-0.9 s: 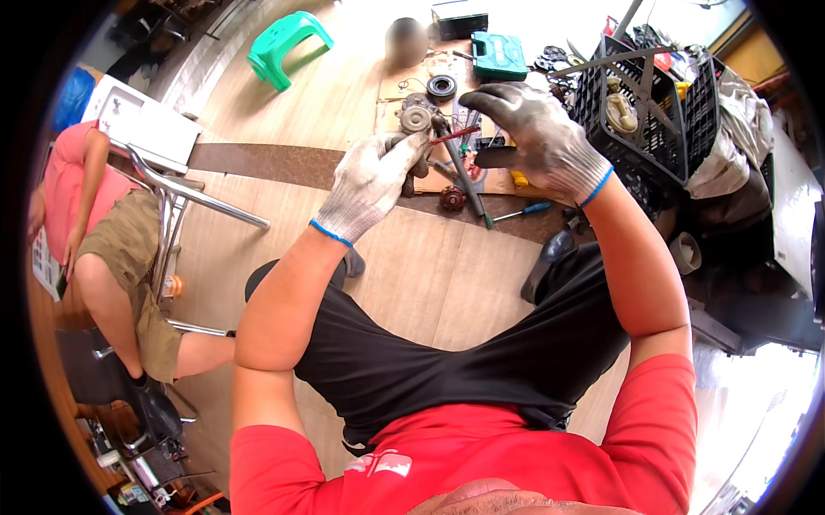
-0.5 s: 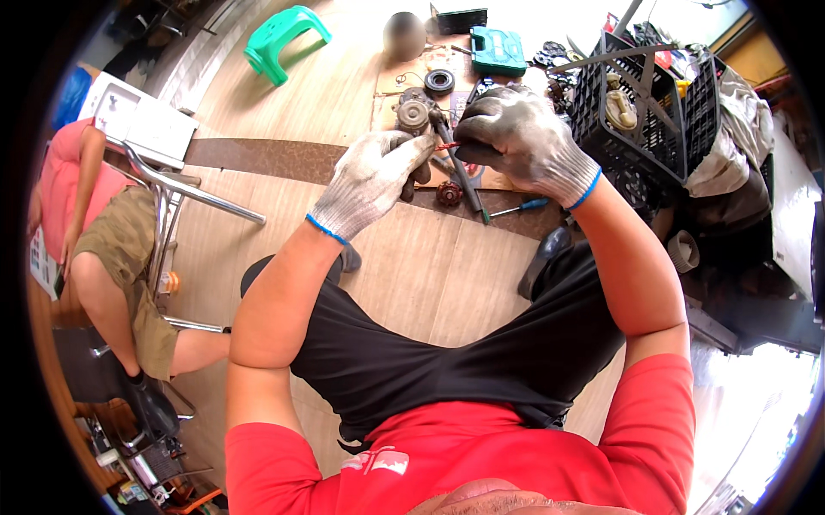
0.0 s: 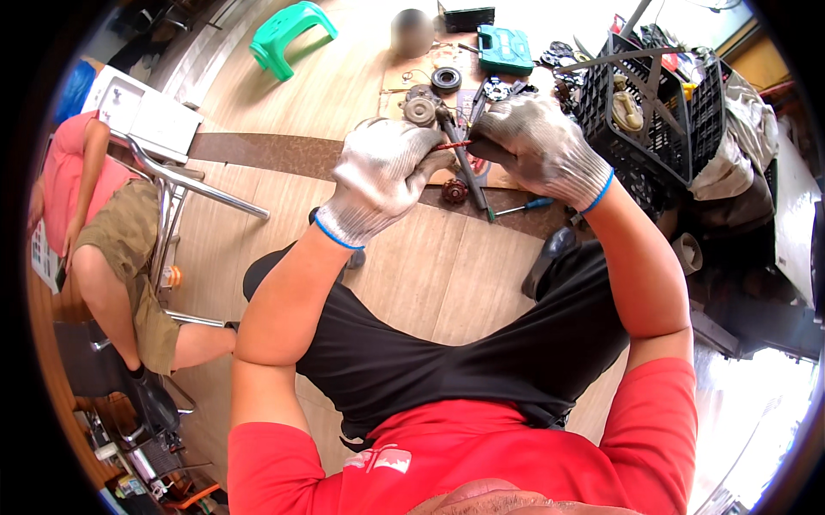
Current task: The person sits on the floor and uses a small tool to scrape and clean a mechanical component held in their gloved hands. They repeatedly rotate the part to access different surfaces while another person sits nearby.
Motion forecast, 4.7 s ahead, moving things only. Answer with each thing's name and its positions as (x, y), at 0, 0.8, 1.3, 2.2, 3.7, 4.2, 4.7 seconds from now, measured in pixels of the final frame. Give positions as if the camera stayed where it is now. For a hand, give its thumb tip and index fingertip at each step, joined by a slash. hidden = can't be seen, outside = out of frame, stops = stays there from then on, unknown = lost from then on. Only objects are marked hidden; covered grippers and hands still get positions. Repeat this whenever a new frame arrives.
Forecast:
thin red twisted wire piece: (454, 144) (470, 143) (462, 142) (472, 143) (463, 147) (467, 130) (467, 138)
left hand: (446, 150)/(436, 139) (450, 151)/(439, 164) (441, 138)/(434, 176) (431, 151)/(425, 159) (446, 141)/(440, 169) (428, 130)/(444, 115) (439, 130)/(439, 120)
right hand: (476, 149)/(488, 136) (491, 147)/(492, 128) (491, 152)/(484, 123) (493, 161)/(488, 129) (467, 157)/(487, 141) (484, 144)/(485, 139) (484, 157)/(487, 145)

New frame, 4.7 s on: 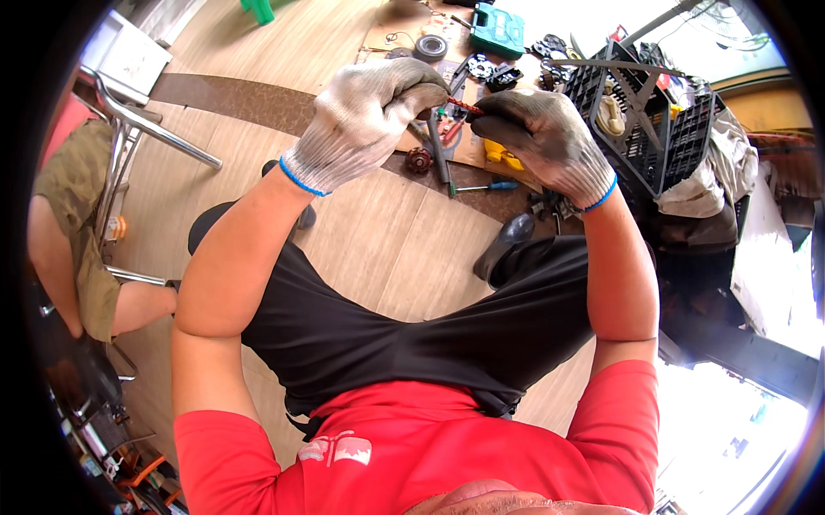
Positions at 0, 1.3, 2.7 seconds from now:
left hand: (438, 90)/(438, 81) (419, 73)/(406, 87) (459, 89)/(441, 89)
right hand: (478, 128)/(481, 117) (478, 120)/(491, 102) (476, 116)/(471, 101)

